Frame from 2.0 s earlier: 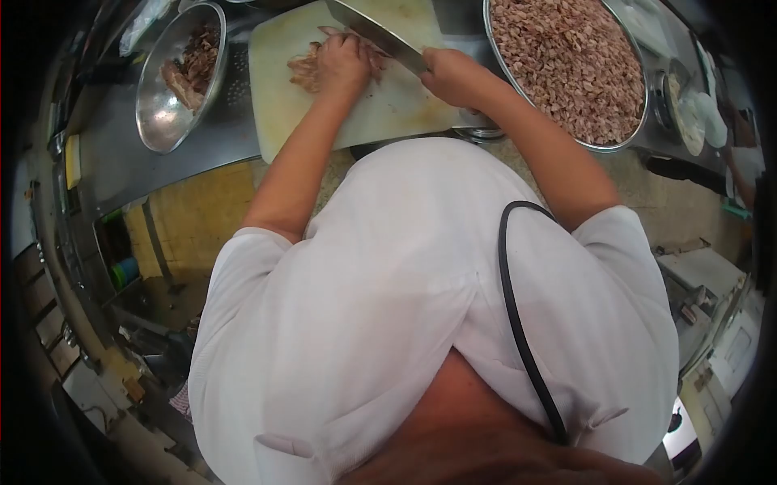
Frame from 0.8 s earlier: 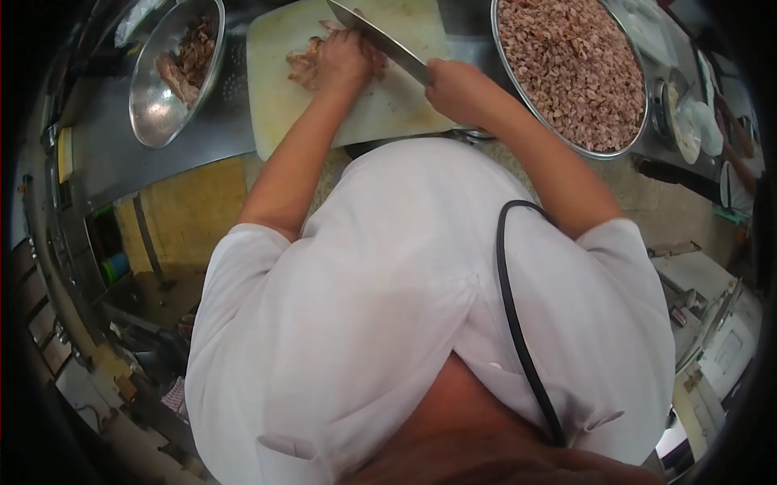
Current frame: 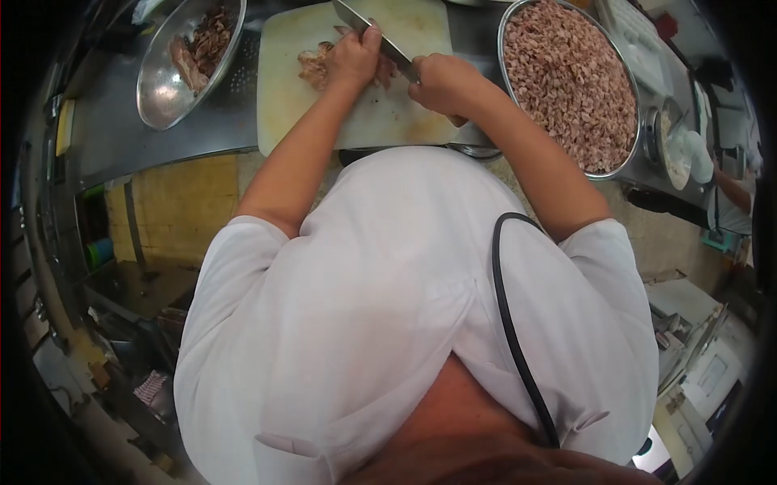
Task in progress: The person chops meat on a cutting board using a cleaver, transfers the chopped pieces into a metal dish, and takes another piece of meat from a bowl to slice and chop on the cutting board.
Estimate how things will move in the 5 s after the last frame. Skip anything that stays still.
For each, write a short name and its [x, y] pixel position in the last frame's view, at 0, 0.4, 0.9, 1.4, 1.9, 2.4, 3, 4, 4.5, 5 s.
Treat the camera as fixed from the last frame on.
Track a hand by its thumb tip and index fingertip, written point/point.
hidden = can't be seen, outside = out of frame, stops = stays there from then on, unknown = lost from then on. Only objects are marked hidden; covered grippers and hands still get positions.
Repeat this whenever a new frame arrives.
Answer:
cleaver with wooden handle: [388, 50] [394, 56] [398, 60] [389, 51] [388, 52] [410, 38] [393, 44] [408, 51] [421, 55] [399, 61]
cooked meat cut into strips: [346, 63] [342, 63] [345, 62] [340, 63] [358, 66] [359, 62] [359, 63] [354, 60] [362, 59] [345, 64]
left hand: [373, 27]/[362, 38] [370, 28]/[365, 44] [372, 31]/[363, 44] [371, 29]/[366, 43] [345, 32]/[338, 29] [334, 38]/[329, 35] [336, 41]/[333, 35] [376, 45]/[370, 35] [350, 53]/[345, 46] [383, 75]/[376, 56]
right hand: [419, 89]/[426, 84] [388, 250]/[334, 224] [428, 340]/[384, 316] [418, 137]/[420, 101] [420, 96]/[427, 91] [422, 79]/[437, 78] [416, 76]/[434, 80] [435, 89]/[450, 92] [438, 90]/[460, 101] [429, 100]/[445, 100]

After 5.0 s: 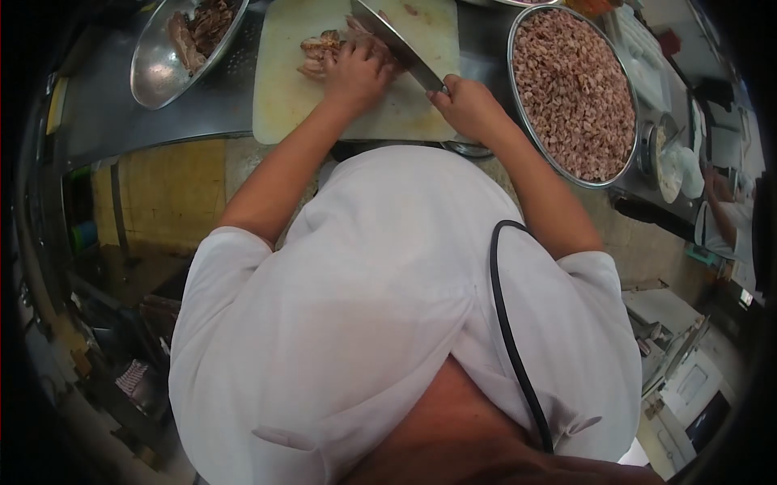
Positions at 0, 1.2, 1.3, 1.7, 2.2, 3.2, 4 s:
cleaver with wooden handle: [407, 55] [395, 45] [409, 57] [405, 46] [392, 44] [428, 46] [403, 41]
left hand: [388, 67]/[383, 47] [391, 72]/[387, 57] [381, 65]/[379, 52] [373, 70]/[372, 59] [379, 71]/[378, 59] [357, 56]/[356, 46] [350, 59]/[350, 53]
right hand: [435, 96]/[449, 98] [431, 90]/[437, 82] [441, 99]/[450, 91] [431, 95]/[441, 89] [430, 91]/[432, 82] [441, 100]/[456, 98] [411, 94]/[428, 90]

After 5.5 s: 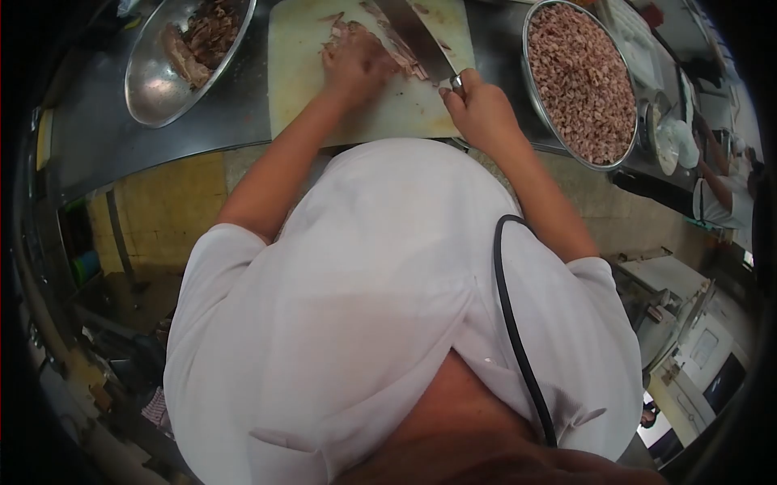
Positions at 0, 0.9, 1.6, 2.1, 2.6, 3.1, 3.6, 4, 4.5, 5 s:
cleaver with wooden handle: [425, 46] [401, 56] [405, 54] [433, 40] [416, 49] [395, 58] [402, 54] [390, 49] [384, 62] [402, 53]
left hand: [378, 59]/[369, 33] [378, 63]/[372, 48] [373, 61]/[372, 47] [376, 66]/[372, 51] [369, 64]/[364, 46] [375, 67]/[370, 50] [354, 61]/[348, 46] [377, 69]/[363, 45] [374, 75]/[364, 53] [381, 66]/[363, 43]
right hand: [446, 92]/[463, 94] [436, 107]/[446, 96] [437, 97]/[450, 87] [447, 91]/[460, 82] [440, 97]/[457, 93] [427, 101]/[438, 91] [428, 104]/[441, 97] [418, 92]/[430, 82] [421, 106]/[434, 99] [431, 98]/[446, 87]

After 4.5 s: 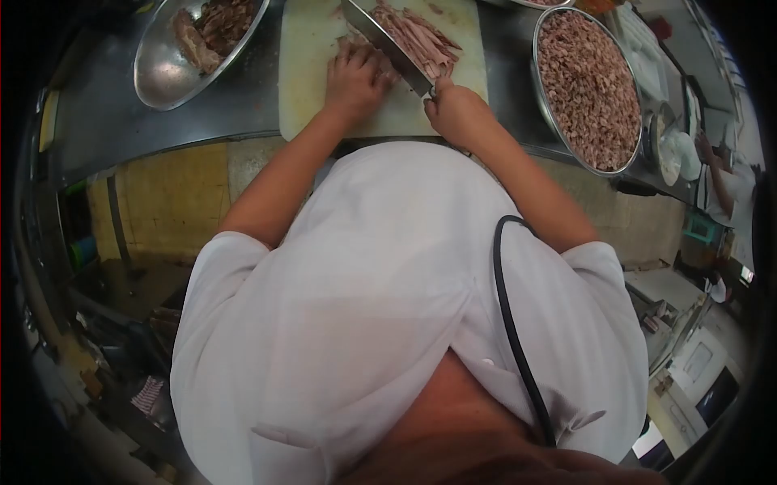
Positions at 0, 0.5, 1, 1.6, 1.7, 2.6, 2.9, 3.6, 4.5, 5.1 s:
cleaver with wooden handle: [397, 58] [416, 49] [393, 54] [384, 52] [380, 50] [385, 56] [391, 46] [372, 46] [370, 47] [353, 49]
left hand: [385, 70]/[377, 48] [392, 63]/[376, 39] [388, 73]/[384, 56] [375, 81]/[375, 61] [379, 82]/[378, 60] [377, 78]/[377, 65] [367, 77]/[366, 61] [375, 83]/[374, 69] [369, 86]/[367, 74] [366, 86]/[367, 71]
right hand: [431, 103]/[444, 98] [441, 95]/[457, 85] [429, 97]/[437, 90] [424, 94]/[433, 88] [421, 93]/[429, 86] [422, 99]/[433, 92] [420, 86]/[433, 80] [410, 86]/[420, 78] [401, 81]/[412, 70] [395, 85]/[406, 74]

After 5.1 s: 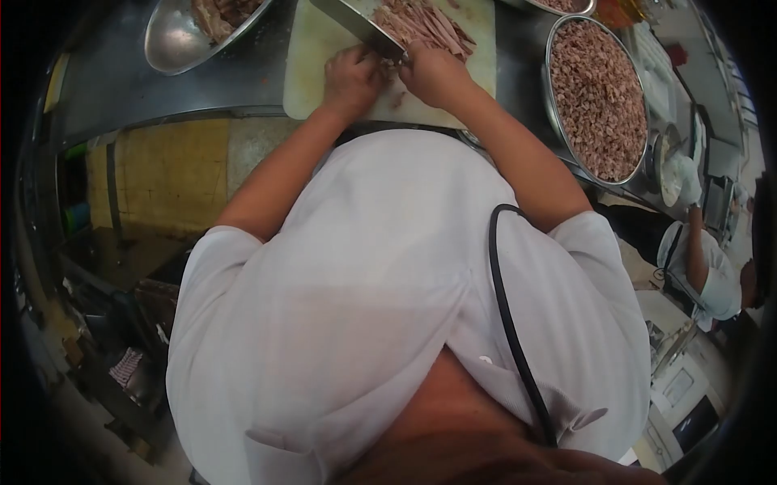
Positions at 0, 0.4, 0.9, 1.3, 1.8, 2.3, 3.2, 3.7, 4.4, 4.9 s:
cleaver with wooden handle: [367, 30] [368, 42] [375, 51] [399, 36] [386, 41] [422, 30] [468, 48] [484, 55] [478, 66] [469, 73]
cooked meat cut into strips: [415, 33] [413, 37] [413, 39] [419, 33] [417, 33] [404, 39] [415, 50] [398, 47] [412, 51] [406, 48]
left hand: [375, 69]/[378, 55] [365, 69]/[367, 55] [364, 71]/[364, 60] [365, 74]/[362, 62] [360, 73]/[362, 61] [358, 65]/[355, 59] [404, 10]/[382, 1] outside [403, 96]/[392, 90] [367, 40]/[354, 38]
right hand: [405, 70]/[417, 61] [408, 78]/[421, 70] [411, 86]/[425, 76] [424, 78]/[439, 69] [421, 79]/[431, 71] [438, 72]/[450, 66] [484, 99]/[498, 103] [495, 103]/[504, 107] [489, 107]/[496, 102] [475, 128]/[477, 110]

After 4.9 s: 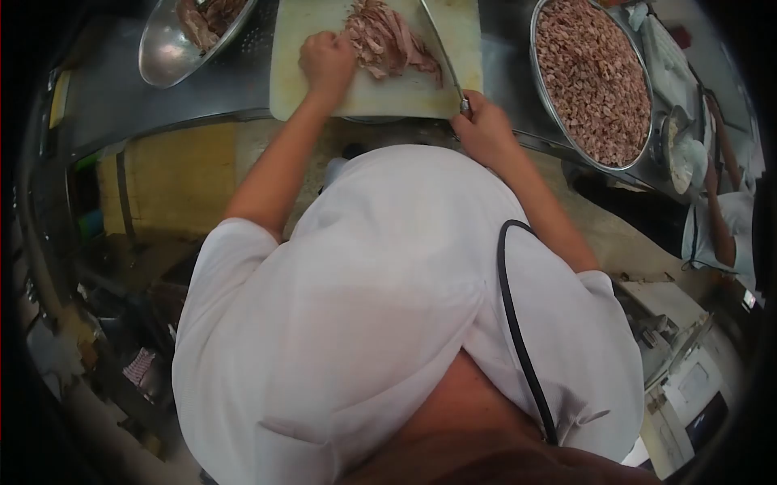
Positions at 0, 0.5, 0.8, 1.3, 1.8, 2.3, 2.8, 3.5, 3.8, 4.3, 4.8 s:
cleaver with wooden handle: [447, 59] [352, 35] [327, 26] [454, 55] [465, 51] [438, 28] [432, 25] [414, 16] [426, 17] stops
cooked meat cut into strips: [386, 41] [354, 13] [337, 29] [362, 28] [364, 41] [348, 41] stops
left hand: [345, 37]/[333, 37] [361, 11]/outside [361, 26]/[354, 2] [377, 53]/[366, 15] [393, 9]/[389, 3] [408, 24]/[392, 13] [409, 32]/[393, 14] [401, 19]/[393, 12] [402, 22]/[392, 16] [400, 13]/[391, 15] [394, 15]/[386, 17]
right hand: [457, 116]/[460, 98] [308, 78]/[321, 80] [301, 60]/[308, 72] [468, 109]/[469, 111] [488, 106]/[482, 102] [476, 76]/[476, 62] [467, 70]/[471, 65] [450, 56]/[454, 53] [463, 63]/[467, 60] [465, 67]/[466, 63] [464, 68]/[468, 66]

